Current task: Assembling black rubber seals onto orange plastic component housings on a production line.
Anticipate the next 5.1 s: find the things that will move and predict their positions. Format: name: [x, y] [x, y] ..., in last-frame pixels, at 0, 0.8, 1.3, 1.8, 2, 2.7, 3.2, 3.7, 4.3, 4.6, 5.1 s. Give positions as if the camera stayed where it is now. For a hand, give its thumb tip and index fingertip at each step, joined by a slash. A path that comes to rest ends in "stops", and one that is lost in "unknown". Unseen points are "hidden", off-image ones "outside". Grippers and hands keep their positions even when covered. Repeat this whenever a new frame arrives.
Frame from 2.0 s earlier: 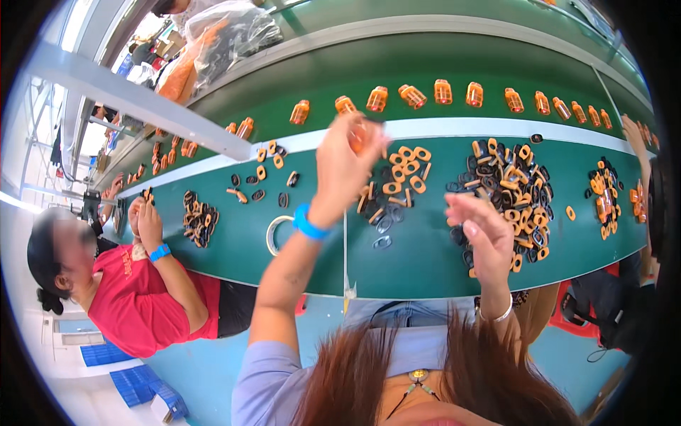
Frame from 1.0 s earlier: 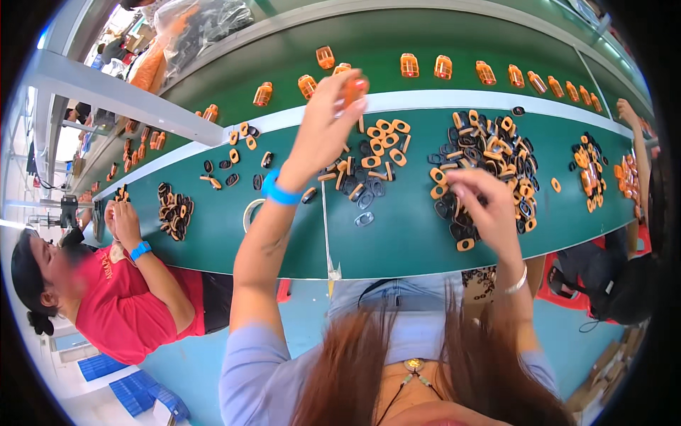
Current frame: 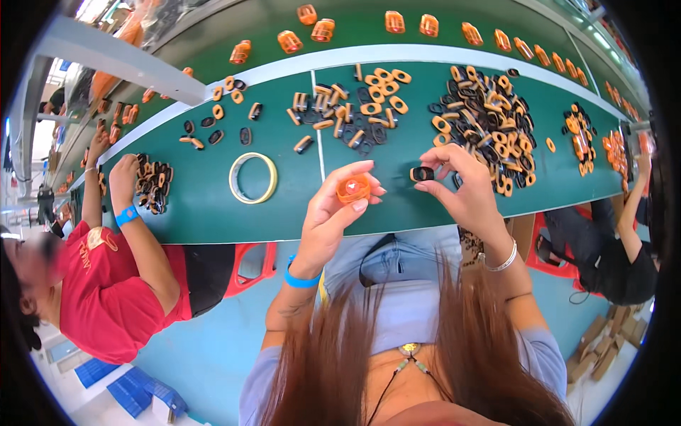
orange translucent housing: [353, 190] [413, 214] [395, 216] [410, 212] [412, 215] [421, 226] [436, 245] [424, 226] [423, 234] [422, 233] [434, 243]
black and orange oval seal: [422, 174] [440, 211] [451, 206] [435, 217] [431, 218] [437, 231] [447, 255] [442, 217] [433, 211] [431, 211] [455, 238]
left hand: [366, 201]/[371, 163] [418, 226]/[425, 194] [421, 225]/[405, 183] [415, 221]/[419, 194] [411, 222]/[421, 196] [416, 225]/[429, 199] [426, 239]/[436, 217] [431, 237]/[434, 203] [422, 214]/[433, 208] [426, 218]/[433, 208] [447, 253]/[446, 223]
right hand: [421, 187]/[429, 163] [436, 225]/[441, 197] [447, 217]/[452, 191] [437, 228]/[437, 206] [431, 230]/[433, 209] [441, 240]/[445, 221] [458, 256]/[455, 244] [448, 238]/[445, 207] [464, 226]/[446, 211] [464, 227]/[449, 210] [427, 190]/[383, 192]

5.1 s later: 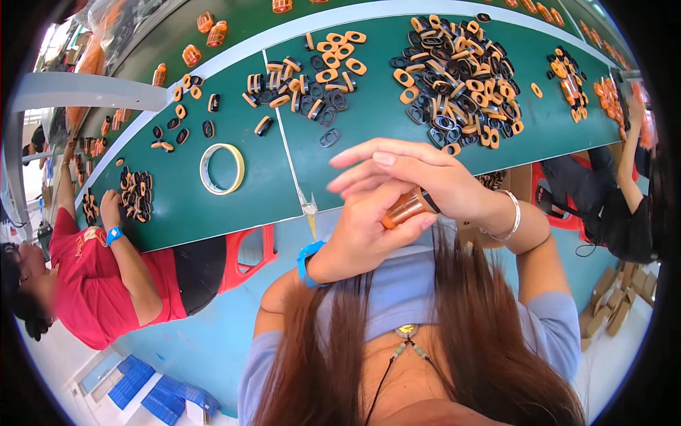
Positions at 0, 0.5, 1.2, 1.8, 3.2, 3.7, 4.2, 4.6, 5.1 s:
orange translucent housing: [405, 209] [411, 223] [383, 180] [374, 151] [258, 8] stops
orange translucent housing: outside outside outside outside [275, 55] [301, 149] [304, 179] [355, 188] [371, 190]
black and orange oval seal: [429, 200] [431, 218] [400, 159] [390, 131] outside stops
black and orange oval seal: hidden hidden hidden hidden hidden [377, 134] [385, 156] [397, 170] [388, 190]
left hand: [425, 218]/[419, 184] [428, 239]/[420, 210] [400, 192]/[382, 135] [392, 159]/[370, 103] [243, 55]/[253, 58] [292, 160]/[309, 119] [304, 192]/[318, 154] [371, 205]/[365, 164] [388, 202]/[382, 163]
right hand: [383, 152]/[339, 161] [388, 171]/[357, 141] [423, 184]/[408, 151] [412, 161]/[390, 123] [367, 72]/[354, 57] [391, 142]/[381, 131] [398, 165]/[387, 153] [402, 177]/[392, 155] [395, 199]/[387, 179]

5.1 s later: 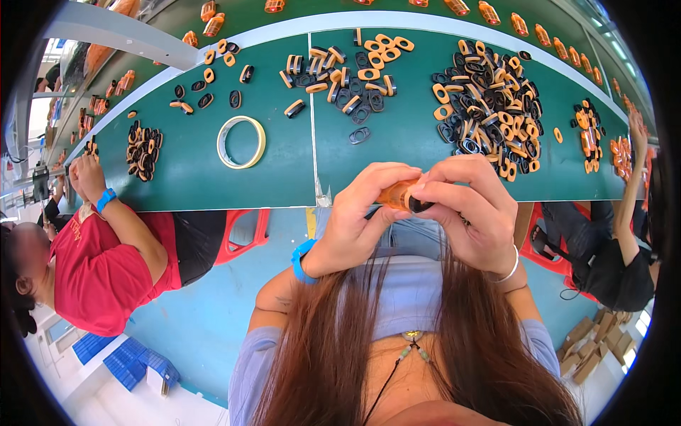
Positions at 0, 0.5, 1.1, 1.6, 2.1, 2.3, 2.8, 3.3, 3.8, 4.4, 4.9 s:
orange translucent housing: [397, 196] [411, 207] [416, 217] [414, 204] [409, 211] [406, 212] [412, 209] [424, 187] [398, 56] outside outside
orange translucent housing: [456, 5] [456, 5] [456, 5] [456, 5] [456, 5] [456, 5] [456, 5] [456, 5] [456, 5] [456, 5] outside
black and orange oval seal: [418, 200] [429, 214] [434, 223] [427, 179] [420, 185] [418, 188] [421, 183] [437, 175] [413, 43] hidden hidden
left hand: [410, 211]/[413, 173] [413, 218]/[423, 179] [420, 222]/[423, 188] [399, 176]/[429, 179] [396, 170]/[426, 200] [395, 170]/[423, 200] [397, 171]/[431, 192] [428, 196]/[430, 156] [399, 64]/[389, 48] outside outside
right hand: [420, 210]/[421, 190] [427, 223]/[436, 203] [436, 227]/[444, 211] [447, 193]/[434, 172] [449, 200]/[437, 182] [451, 201]/[435, 183] [452, 199]/[433, 181] [446, 187]/[416, 149] [479, 117]/[488, 57] [509, 125]/[490, 110] [497, 110]/[489, 95]

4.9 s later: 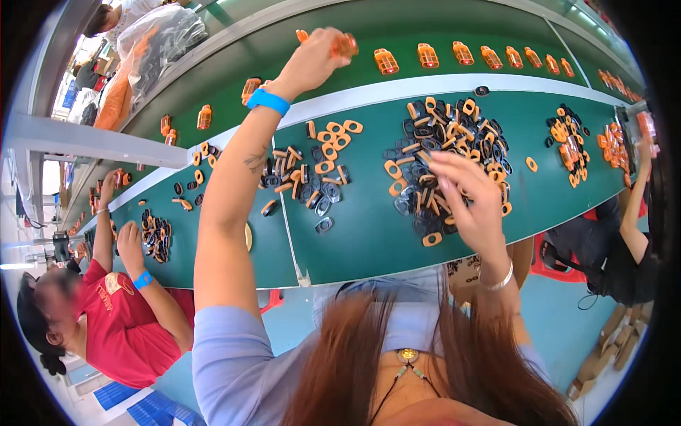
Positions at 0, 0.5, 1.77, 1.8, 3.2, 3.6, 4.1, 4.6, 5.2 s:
orange translucent housing: [343, 46] hidden [326, 259] [329, 259] [362, 276] [371, 283] [386, 298] [364, 276] [357, 283]
black and orange oval seal: hidden [408, 111] [350, 273] [352, 270] [366, 284] [373, 297] [388, 311] [374, 263] [366, 259]
left hand: [342, 63]/[344, 47] [134, 405]/[124, 401] [344, 260]/[323, 236] [345, 258]/[329, 234] [370, 280]/[366, 259] [372, 286]/[372, 268] [374, 289]/[376, 275] [378, 285]/[381, 252] [352, 257]/[375, 260]
right hand: [444, 180]/[433, 167] [412, 120]/[421, 113] [361, 278]/[342, 266] [361, 274]/[343, 264] [373, 291]/[366, 280] [382, 298]/[374, 294] [393, 311]/[391, 311] [390, 281]/[373, 264] [392, 265]/[374, 259]

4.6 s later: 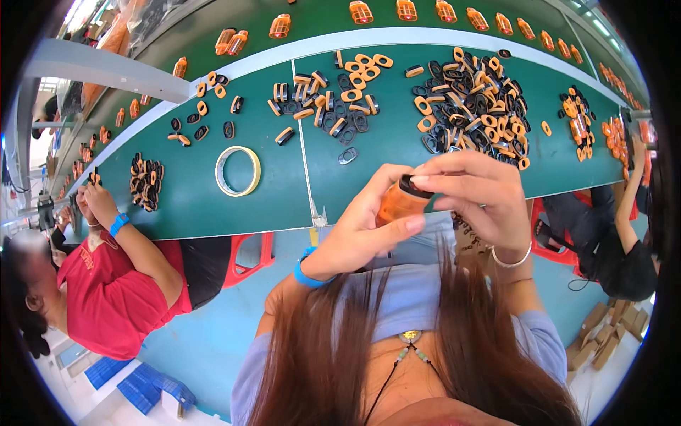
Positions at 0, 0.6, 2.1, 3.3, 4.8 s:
orange translucent housing: [400, 204] [397, 206] [399, 207] [410, 200] [390, 195]
black and orange oval seal: [416, 186] [413, 179] [417, 190] [414, 179] [392, 167]
left hand: [418, 214]/[418, 179] [394, 175]/[417, 183] [419, 208]/[410, 179] [387, 181]/[416, 160] [353, 159]/[403, 163]
right hand: [434, 206]/[421, 182] [436, 188]/[421, 177] [449, 198]/[432, 191] [413, 202]/[396, 162] [391, 202]/[367, 152]

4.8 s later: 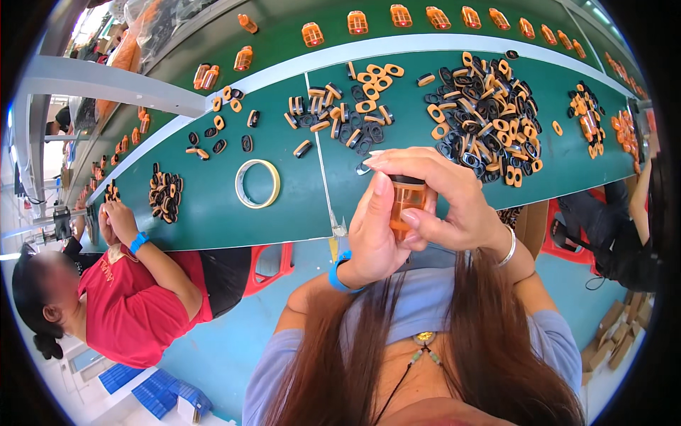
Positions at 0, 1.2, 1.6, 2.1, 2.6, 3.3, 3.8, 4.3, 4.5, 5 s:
orange translucent housing: [406, 206] [345, 41] [336, 24] [329, 11] stops
orange translucent housing: [400, 15] [400, 15] [400, 15] [392, 6] [345, 122] [348, 173] [395, 200] [402, 205] [401, 205] [409, 213]
black and orange oval seal: [408, 180] [354, 30] [354, 21] [353, 7] outside hidden hidden hidden hidden hidden
black and orange oval seal: hidden hidden hidden hidden [425, 102] [414, 157] [423, 201] [415, 207] [416, 206] [425, 215]
left hand: [370, 173]/[418, 174] [365, 35]/[357, 29] [364, 2]/outside [390, 1]/outside [314, 120]/[340, 101] [358, 186]/[350, 151] [399, 207]/[400, 178] [404, 207]/[412, 180] [404, 207]/[412, 180] [408, 211]/[418, 184]
right hand: [407, 212]/[383, 166] [467, 117]/[456, 78] [474, 128]/[460, 114] [496, 129]/[487, 116] [434, 116]/[427, 104] [421, 165]/[415, 148] [429, 205]/[424, 187] [425, 210]/[415, 199] [424, 209]/[417, 198] [430, 219]/[424, 204]

